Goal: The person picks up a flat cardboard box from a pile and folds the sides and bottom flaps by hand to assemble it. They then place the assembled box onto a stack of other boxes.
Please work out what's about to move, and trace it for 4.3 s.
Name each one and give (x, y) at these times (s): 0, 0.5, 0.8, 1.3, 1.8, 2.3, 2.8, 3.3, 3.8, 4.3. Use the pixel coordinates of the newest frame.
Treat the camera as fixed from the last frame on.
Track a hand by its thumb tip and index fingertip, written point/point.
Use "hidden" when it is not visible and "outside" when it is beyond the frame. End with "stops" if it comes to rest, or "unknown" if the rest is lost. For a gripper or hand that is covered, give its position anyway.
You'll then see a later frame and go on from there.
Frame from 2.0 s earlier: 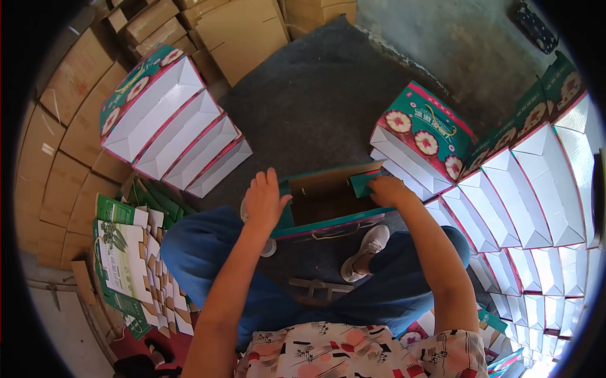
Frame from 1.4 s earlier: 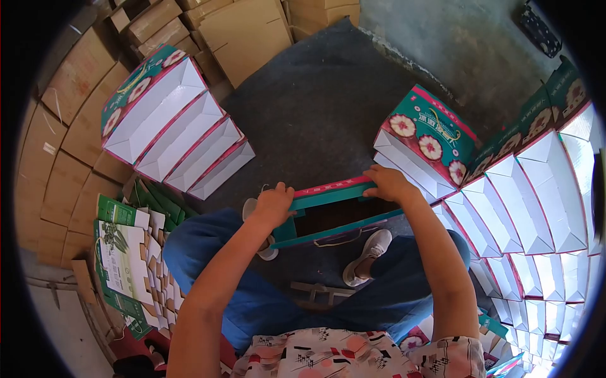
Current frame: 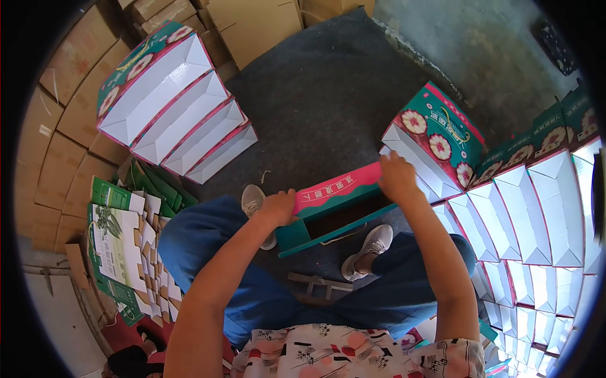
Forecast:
teal and pink gift box: (335, 211) (342, 207) (344, 204) (340, 206) (337, 204) (337, 205) (337, 203) (369, 151) (449, 121) (460, 116)
left hand: (297, 223)/(289, 197) (298, 219)/(290, 192) (300, 212)/(295, 184) (301, 206)/(295, 179) (291, 213)/(272, 178) (297, 218)/(268, 180) (277, 224)/(273, 218) (294, 169)/(295, 167) (414, 106)/(391, 89) (426, 104)/(400, 86)
right hand: (379, 187)/(385, 166) (394, 186)/(403, 177) (396, 205)/(402, 178) (383, 205)/(380, 196) (382, 197)/(379, 197) (381, 200)/(381, 199) (397, 225)/(396, 212) (432, 148)/(436, 138) (463, 146)/(480, 134) (459, 155)/(470, 133)

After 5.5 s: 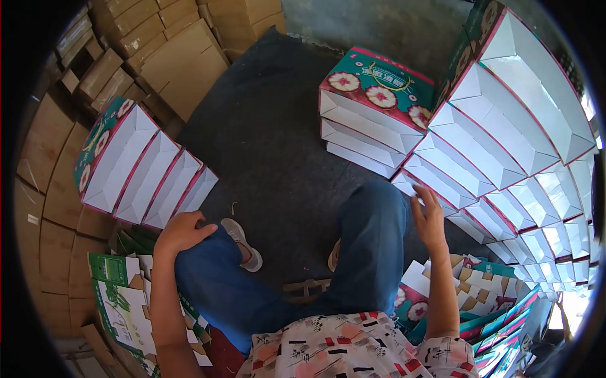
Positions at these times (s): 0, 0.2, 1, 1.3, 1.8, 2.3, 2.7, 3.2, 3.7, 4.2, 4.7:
teal and pink gift box: hidden hidden hidden (499, 340) (499, 340) (482, 356) (480, 345) (476, 338) (505, 337) (500, 297) (435, 29)
teal and pink gift box: (492, 319) (492, 319) (492, 319) (491, 320) (486, 298) (488, 303) (489, 300) (498, 282) stops
left hand: (213, 228)/(202, 222) (214, 225)/(202, 226) (215, 225)/(203, 225) (225, 218)/(212, 216) (236, 211)/(220, 211) (224, 215)/(210, 216) (221, 216)/(207, 216) (228, 212)/(214, 210) (232, 210)/(217, 207) (235, 209)/(219, 206) (203, 162)/(208, 148)
right hand: (416, 205)/(419, 191) (467, 269)/(482, 254) (487, 328)/(492, 327) (472, 332)/(480, 328) (442, 307)/(457, 303) (479, 322)/(496, 321) (473, 328)/(475, 333) (475, 315)/(478, 316) (546, 308)/(546, 303) (555, 311)/(556, 292) unknown

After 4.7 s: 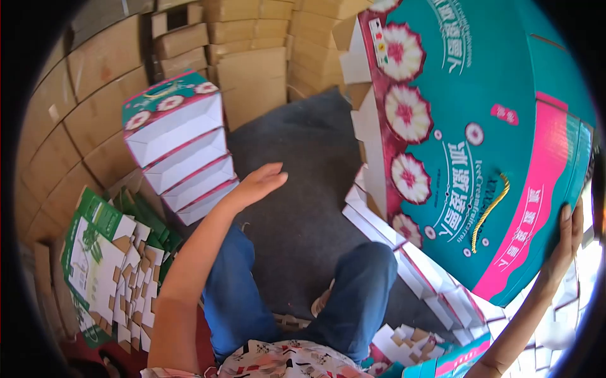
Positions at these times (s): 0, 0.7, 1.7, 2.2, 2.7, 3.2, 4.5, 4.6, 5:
teal and pink gift box: (469, 151) (270, 218) (301, 217) (313, 214) (316, 215) (319, 219) (319, 214) (313, 215) (299, 217)
left hand: (282, 177)/(279, 168) (236, 170)/(245, 170) (295, 220)/(305, 195) (317, 219)/(320, 190) (319, 224)/(317, 197) (316, 227)/(312, 211) (337, 270)/(329, 255) (322, 269)/(318, 255) (279, 263)/(280, 255)
right hand: (567, 204)/(564, 185) (341, 196)/(343, 183) (330, 189)/(332, 194) (335, 187)/(341, 185) (327, 274)/(330, 267) (326, 253)/(329, 246) (326, 201)/(337, 199) (328, 201)/(340, 202) (339, 210)/(341, 217)

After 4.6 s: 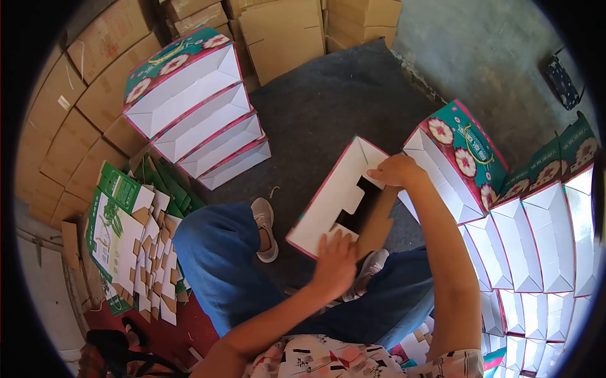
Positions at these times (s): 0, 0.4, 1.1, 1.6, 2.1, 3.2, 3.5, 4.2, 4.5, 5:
teal and pink gift box: (347, 203) (326, 205) (328, 208) (326, 209) (329, 227) (339, 238) (341, 235) (342, 224) (341, 228) (342, 232)
left hand: (352, 262)/(350, 245) (300, 253)/(303, 243) (318, 247)/(309, 222) (316, 247)/(307, 224) (252, 220)/(273, 225) (263, 224)/(276, 221) (268, 211)/(276, 213) (287, 212)/(279, 212) (305, 217)/(295, 214) (291, 229)/(280, 229)
right hand: (369, 176)/(384, 177) (382, 195)/(383, 200) (361, 229)/(356, 201) (359, 225)/(361, 201) (401, 173)/(391, 194) (406, 202)/(394, 208) (401, 199)/(400, 202) (385, 187)/(402, 192) (387, 186)/(395, 187) (387, 205)/(389, 199)

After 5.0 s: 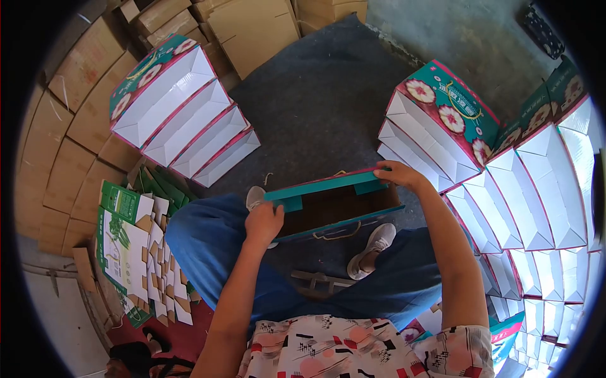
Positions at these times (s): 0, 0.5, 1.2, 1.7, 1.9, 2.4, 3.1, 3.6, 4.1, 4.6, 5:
teal and pink gift box: (333, 205) (333, 206) (333, 206) (330, 206) (330, 207) (329, 205) (333, 204) (330, 205) (329, 205) (323, 196) (367, 71)
left hand: (281, 208)/(272, 211) (289, 213)/(278, 197) (290, 212)/(279, 200) (290, 212)/(282, 197) (288, 212)/(281, 195) (289, 205)/(281, 193) (291, 219)/(266, 186) (290, 219)/(266, 184) (273, 215)/(265, 212) (280, 201)/(276, 193) (292, 83)/(281, 82)
right hand: (374, 172)/(378, 166) (374, 188)/(375, 173) (382, 192)/(377, 175) (378, 190)/(380, 183) (371, 189)/(371, 181) (362, 192)/(365, 178) (378, 187)/(377, 165) (376, 208)/(386, 178) (388, 204)/(390, 200) (380, 199)/(382, 185) (462, 108)/(485, 90)

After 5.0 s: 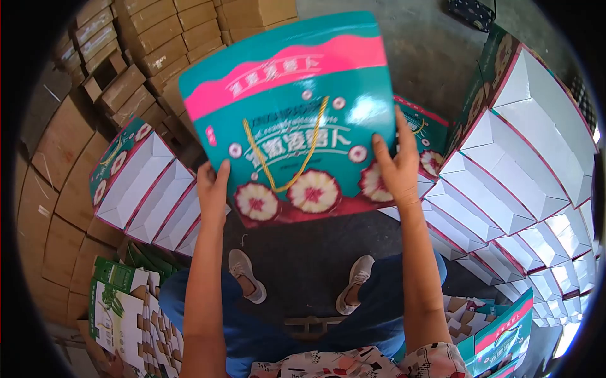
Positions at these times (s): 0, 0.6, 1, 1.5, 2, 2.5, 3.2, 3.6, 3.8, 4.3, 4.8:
teal and pink gift box: (294, 128) (377, 116) (383, 108) (394, 107) (396, 113) stops
teal and pink gift box: (497, 338) (497, 338) (497, 338) (497, 338) (497, 338) (489, 347) (493, 342) (483, 350) (482, 351) (483, 352) (495, 351)
left hand: (226, 162)/(221, 161) (310, 115)/(286, 116) (329, 102)/(322, 110) (341, 101)/(323, 100) (242, 257)/(239, 239) (231, 252)/(227, 237) unknown
right hand: (377, 139)/(398, 111) (423, 128)/(427, 119) (407, 143)/(409, 124) (422, 132)/(420, 118) (394, 180)/(390, 165) (474, 328)/(499, 320) (477, 331)/(493, 334) (451, 343)/(476, 330) (453, 344)/(471, 331) (434, 349)/(443, 347) (506, 301)/(507, 305)

